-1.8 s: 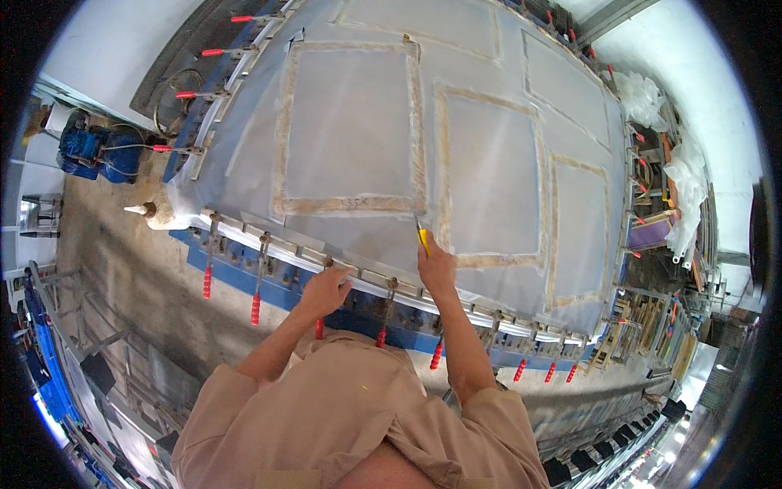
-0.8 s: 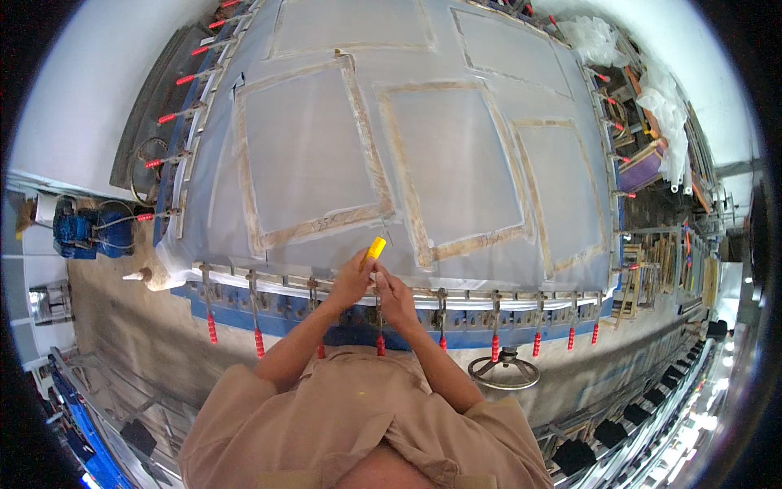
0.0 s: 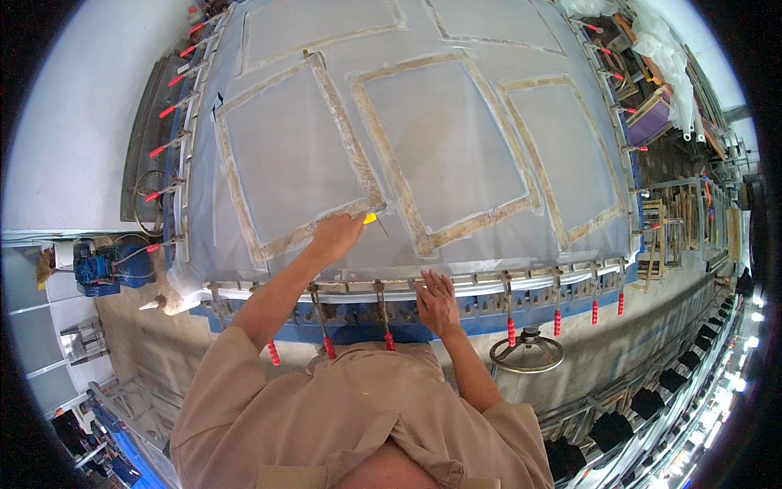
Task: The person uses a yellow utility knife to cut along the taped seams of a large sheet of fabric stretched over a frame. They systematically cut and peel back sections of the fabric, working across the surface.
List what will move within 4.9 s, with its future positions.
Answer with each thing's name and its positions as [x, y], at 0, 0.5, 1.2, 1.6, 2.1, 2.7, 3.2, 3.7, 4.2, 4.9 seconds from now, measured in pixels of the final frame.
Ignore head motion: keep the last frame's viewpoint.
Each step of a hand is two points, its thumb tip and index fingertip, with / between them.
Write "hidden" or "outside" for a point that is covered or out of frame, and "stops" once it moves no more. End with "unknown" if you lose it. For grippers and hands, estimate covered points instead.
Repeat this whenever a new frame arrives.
yellow utility knife: [368, 220] [354, 225] [443, 285] [436, 270] [433, 261] [439, 273] [407, 259] [412, 261] [395, 266] [453, 293]
left hand: [365, 228]/[361, 218] [347, 236]/[341, 227] [420, 322]/[420, 301] [366, 303]/[366, 295] [366, 307]/[366, 300] [366, 306]/[366, 300] [401, 269]/[400, 253] [403, 272]/[404, 257] [384, 276]/[386, 264] [446, 325]/[451, 302]
right hand: [419, 297]/[416, 285] [422, 299]/[417, 286] [438, 294]/[443, 286] [434, 279]/[439, 262] [431, 272]/[437, 257] [439, 283]/[444, 271] [409, 311]/[414, 291] [429, 318]/[436, 300] [434, 323]/[439, 306] [454, 280]/[450, 279]

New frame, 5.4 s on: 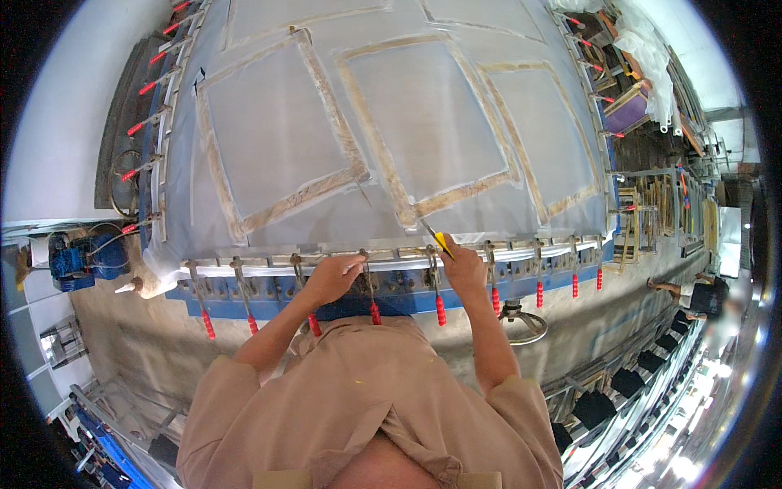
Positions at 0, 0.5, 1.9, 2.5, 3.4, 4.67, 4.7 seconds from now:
yellow utility knife: [442, 242] [434, 238] [522, 201] [539, 202] [513, 175] [481, 214] [477, 209]
left hand: [361, 267]/[363, 256] [356, 271]/[357, 264] [349, 266]/[338, 259] [342, 266]/[332, 261] [341, 269]/[330, 260] [489, 218]/[480, 208] [488, 215]/[479, 204]
right hand: [441, 254]/[445, 235] [434, 248]/[439, 232] [523, 210]/[524, 197] [539, 209]/[541, 197] [516, 189]/[518, 176] [492, 237]/[502, 220] [493, 238]/[499, 223]

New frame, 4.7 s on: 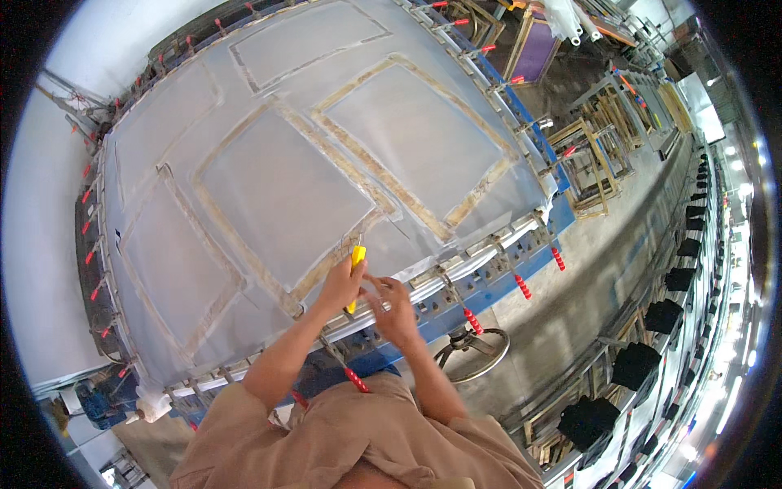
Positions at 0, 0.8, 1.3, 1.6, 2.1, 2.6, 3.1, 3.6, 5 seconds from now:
yellow utility knife: [357, 264] [381, 224] [378, 230] [378, 230] [377, 231] [374, 227] [365, 226] [378, 221] [306, 298]
left hand: [368, 266]/[360, 255] [373, 238]/[375, 222] [366, 248]/[373, 225] [366, 246]/[372, 222] [365, 246]/[369, 227] [371, 238]/[370, 218] [364, 237]/[363, 224] [368, 232]/[367, 231] [305, 312]/[305, 298]
right hand: [376, 291]/[378, 271] [399, 223]/[403, 215] [403, 225]/[408, 225] [406, 229]/[412, 230] [402, 229]/[404, 223] [403, 229]/[403, 222] [388, 225]/[392, 224] [394, 227]/[398, 225] [327, 335]/[323, 320]

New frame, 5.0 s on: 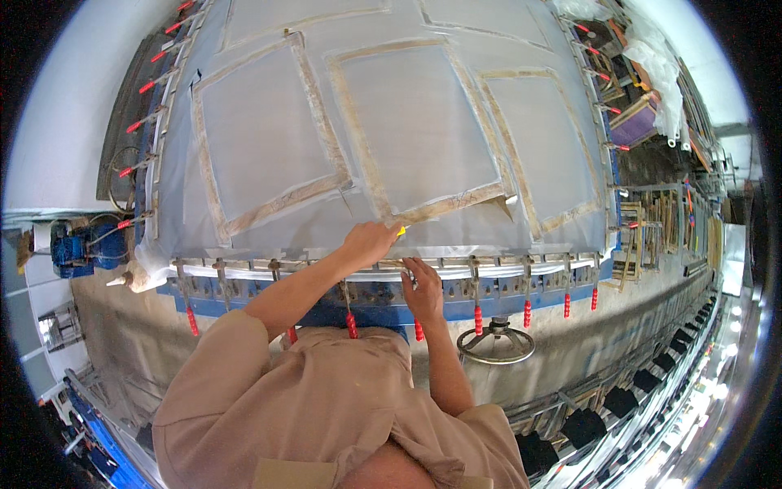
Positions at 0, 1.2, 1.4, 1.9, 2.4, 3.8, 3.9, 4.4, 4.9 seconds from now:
yellow utility knife: [400, 231] [355, 229] [309, 229] [318, 233] [335, 188] [370, 208] [369, 218] [390, 171] [386, 173]
left hand: [393, 244]/[397, 231] [352, 235]/[359, 221] [312, 238]/[311, 220] [316, 243]/[315, 223] [335, 190]/[332, 174] [376, 231]/[368, 207] [373, 252]/[366, 226] [306, 286]/[297, 269] [308, 286]/[299, 272]
right hand: [404, 275]/[408, 259] [404, 279]/[408, 258] [408, 270]/[411, 255] [364, 252]/[367, 247] [376, 251]/[377, 244] [373, 214]/[368, 209] [375, 216]/[369, 213] [392, 177]/[389, 160] [391, 179]/[389, 165]

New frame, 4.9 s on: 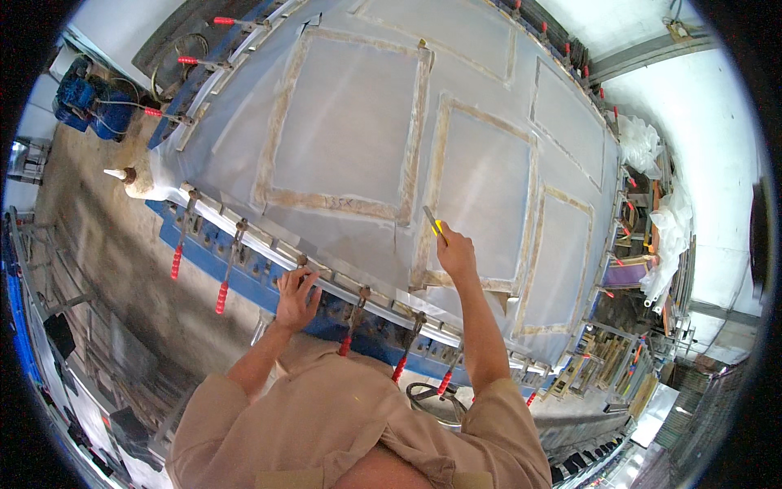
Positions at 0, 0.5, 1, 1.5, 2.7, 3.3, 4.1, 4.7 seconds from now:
yellow utility knife: [437, 229] [433, 249] [435, 198] [386, 191] [387, 212] [377, 236] [276, 209] [280, 204]
left hand: [318, 290]/[317, 274] [318, 290]/[319, 274] [317, 289]/[319, 275] [389, 192]/[388, 188] [389, 211]/[386, 208] [379, 237]/[380, 230] [269, 217]/[275, 205] [268, 206]/[267, 204]
right hand: [440, 236]/[442, 223] [438, 252]/[440, 250] [433, 208]/[441, 190] [403, 254]/[415, 229] [386, 313]/[389, 301] [390, 310]/[392, 297] [407, 306]/[405, 299] [407, 307]/[408, 299]

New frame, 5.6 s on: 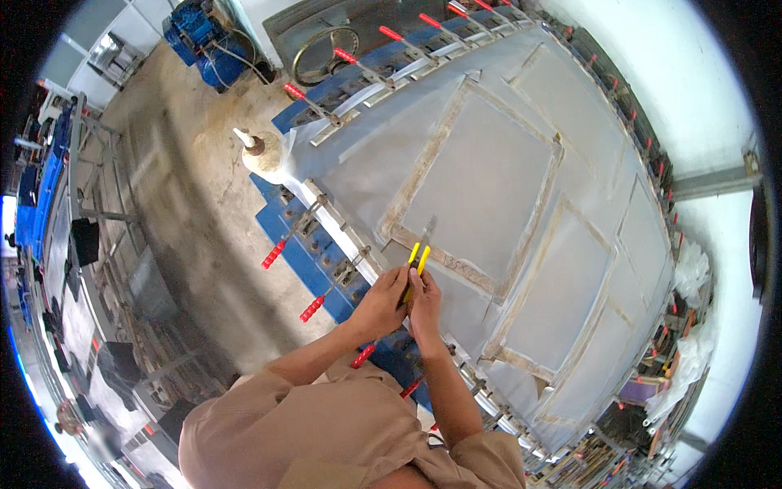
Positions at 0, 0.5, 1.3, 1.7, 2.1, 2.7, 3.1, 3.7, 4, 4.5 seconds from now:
yellow utility knife: [417, 260] [422, 228] [407, 260] [407, 253] [402, 247] [418, 262] [478, 326] [462, 459] [445, 466] [483, 427]
left hand: [406, 294]/[412, 267] [339, 289]/[334, 285] [334, 298]/[328, 295] [334, 287]/[332, 285] [335, 288]/[333, 289] [338, 288]/[333, 288] [376, 243]/[373, 238] [371, 229]/[368, 223] [448, 431]/[446, 424] [484, 433]/[486, 421]
right hand: [415, 271]/[408, 268] [418, 228]/[423, 213] [404, 264]/[405, 249] [417, 268]/[411, 249] [412, 261]/[406, 241] [430, 282]/[419, 261] [476, 336]/[486, 315] [457, 461]/[467, 456] [436, 469]/[447, 464] outside/[449, 488]

